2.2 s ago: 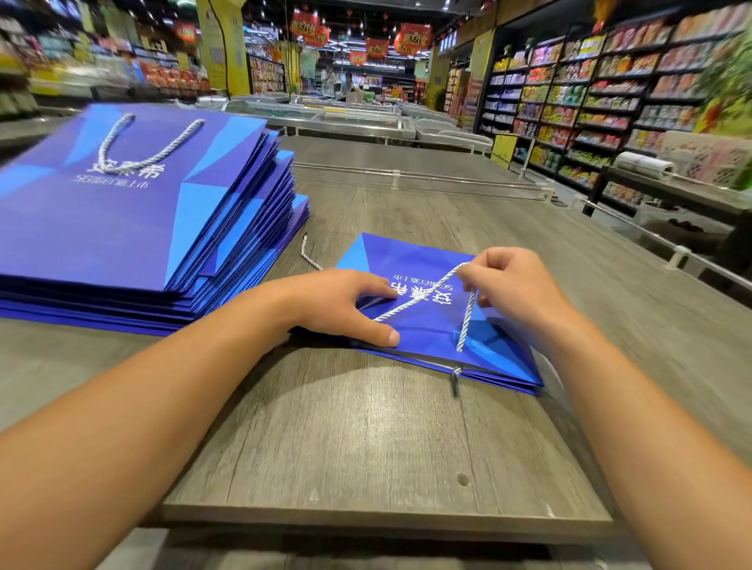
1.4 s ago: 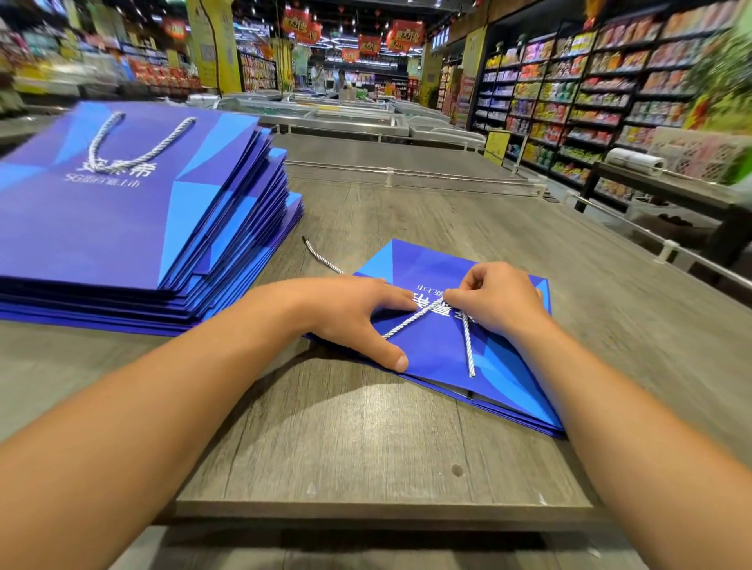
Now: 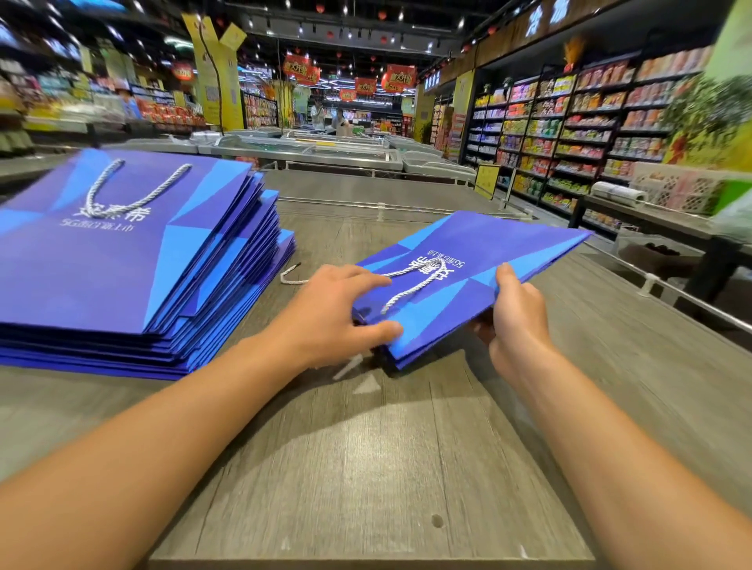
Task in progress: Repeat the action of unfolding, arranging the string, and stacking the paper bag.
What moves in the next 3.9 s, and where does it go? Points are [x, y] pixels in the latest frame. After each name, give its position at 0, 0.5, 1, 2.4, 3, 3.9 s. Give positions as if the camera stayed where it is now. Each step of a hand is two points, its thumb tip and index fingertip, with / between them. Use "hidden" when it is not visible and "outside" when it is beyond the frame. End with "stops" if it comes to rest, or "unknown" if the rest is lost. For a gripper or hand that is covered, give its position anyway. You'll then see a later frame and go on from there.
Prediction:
blue paper gift bag: [458, 273] [451, 205] [387, 295] [369, 293] stops
white twisted rope handle: [288, 279] [288, 279] [288, 279] [389, 327] [402, 305] [361, 287]
left hand: [401, 327]/[387, 277] [356, 273]/[374, 284] [344, 298]/[334, 288] [358, 328]/[348, 304] [392, 333]/[382, 341] [338, 280]/[339, 288]
right hand: [496, 266]/[477, 275] [430, 272]/[453, 217] [428, 320]/[427, 296] [419, 302]/[411, 298] [430, 279]/[426, 289] [402, 309]/[401, 312]

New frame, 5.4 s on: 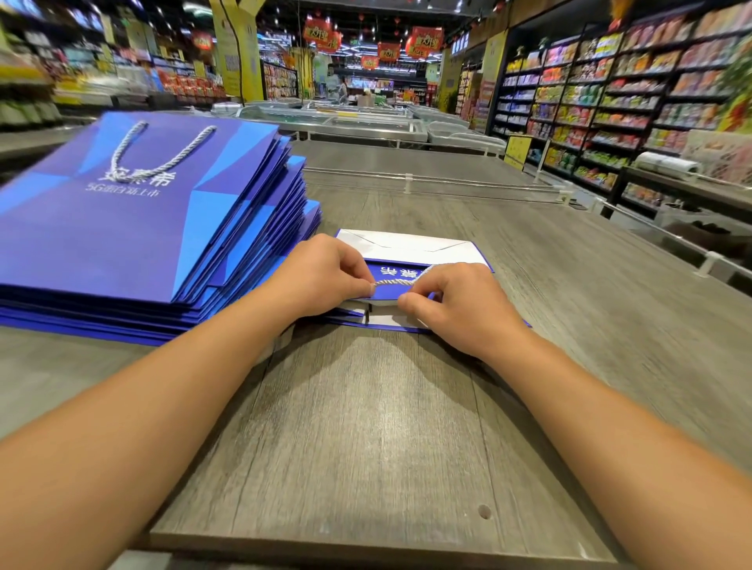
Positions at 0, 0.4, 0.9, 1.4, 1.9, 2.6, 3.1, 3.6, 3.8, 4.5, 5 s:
blue paper gift bag: [402, 276] [407, 274] [392, 280] [382, 279] [403, 279] [464, 335] [450, 330] [472, 334] [471, 334] [421, 284] [427, 265]
white twisted rope handle: [394, 283] [401, 272] [388, 294] [382, 297] [408, 286] [411, 287] [427, 257] [460, 250] [463, 254] [419, 261] [421, 239]
left hand: [375, 287]/[372, 289] [382, 282]/[383, 287] [386, 274]/[357, 289] [387, 267]/[361, 299] [387, 292]/[375, 309] [422, 323]/[395, 292] [407, 336]/[388, 287] [412, 343]/[397, 289] [411, 343]/[395, 289] [392, 293]/[356, 280] [356, 251]/[347, 223]
right hand: [399, 297]/[408, 313] [416, 273]/[420, 291] [391, 308]/[394, 287] [391, 291]/[388, 289] [444, 240]/[436, 267] [422, 282]/[426, 299] [445, 246]/[450, 262] [475, 241]/[471, 254] [479, 245]/[476, 258] [485, 283]/[504, 293] [510, 282]/[515, 253]

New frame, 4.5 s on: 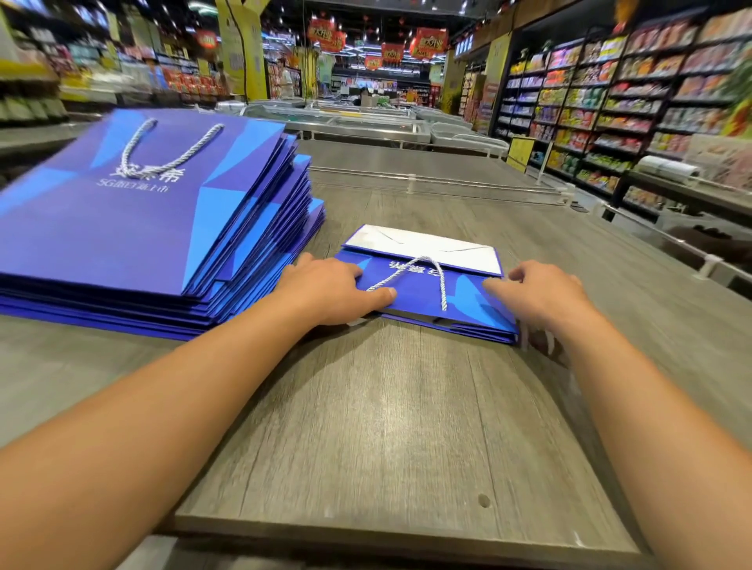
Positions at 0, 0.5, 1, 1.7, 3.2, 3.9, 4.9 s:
blue paper gift bag: [423, 282] [429, 264] [437, 242] [407, 219] [434, 181] [392, 213] [161, 54]
white twisted rope handle: [421, 260] [424, 238] [418, 218] hidden hidden hidden hidden
left hand: [394, 290]/[359, 278] [359, 248]/[351, 221] [365, 200]/[358, 194] [325, 168]/[307, 216] [346, 225]/[336, 200] [251, 236]/[213, 156] [71, 82]/[62, 65]
right hand: [486, 282]/[504, 292] [510, 281]/[516, 254] [514, 252]/[522, 253] [516, 213]/[498, 255] [495, 245]/[509, 235] [511, 261]/[572, 196] [218, 58]/[287, 25]

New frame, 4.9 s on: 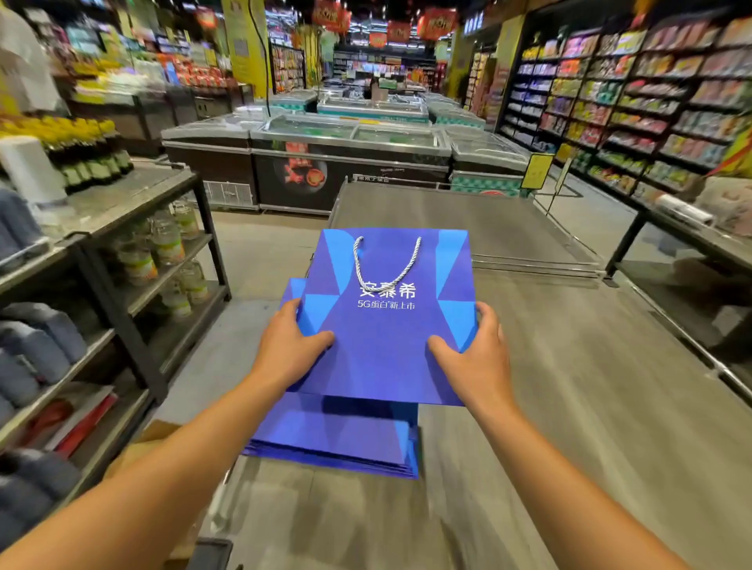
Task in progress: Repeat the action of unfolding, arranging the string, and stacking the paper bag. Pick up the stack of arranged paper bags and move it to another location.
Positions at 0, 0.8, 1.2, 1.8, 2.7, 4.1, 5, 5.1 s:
blue paper gift bag: [385, 315] [342, 365] [348, 370] [379, 368] [390, 372] [392, 352] [45, 340] [4, 332]
stack of blue paper bags: [338, 425] [338, 425] [338, 425] [338, 425] [381, 385] [389, 356] outside outside
left hand: [331, 334]/[304, 302] [294, 390]/[271, 353] [297, 400]/[276, 366] [349, 384]/[310, 370] [352, 389]/[300, 375] [354, 360]/[333, 356] outside outside
right hand: [434, 336]/[468, 302] [380, 396]/[415, 371] [395, 392]/[413, 388] [428, 388]/[441, 389] [438, 390]/[450, 390] [435, 356]/[434, 365] [97, 343]/[121, 350] [61, 331]/[82, 338]

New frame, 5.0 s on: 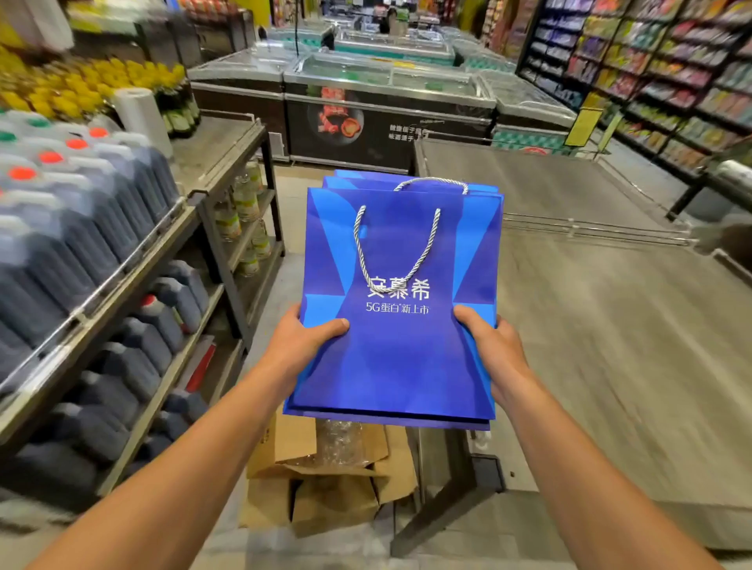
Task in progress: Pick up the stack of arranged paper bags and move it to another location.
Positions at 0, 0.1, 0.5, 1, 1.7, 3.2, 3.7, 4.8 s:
blue paper gift bag: [397, 303] [355, 296] [269, 252] [216, 195] [262, 157] [407, 99] [445, 105] [457, 138]
stack of blue paper bags: [397, 315] [361, 309] [284, 273] [241, 222] [278, 182] [413, 123] [452, 131] [461, 173]
left hand: [348, 319]/[330, 308] [308, 311]/[291, 303] [228, 267]/[217, 265] [180, 200]/[175, 202] [238, 159]/[234, 160] [392, 96]/[391, 98] [433, 101]/[432, 101] [451, 131]/[452, 135]
right hand: [454, 307]/[459, 312] [410, 296]/[415, 301] [312, 247]/[319, 255] [251, 196]/[258, 208] [284, 155]/[289, 166] [419, 102]/[422, 110] [453, 109]/[454, 114] [460, 140]/[459, 148]

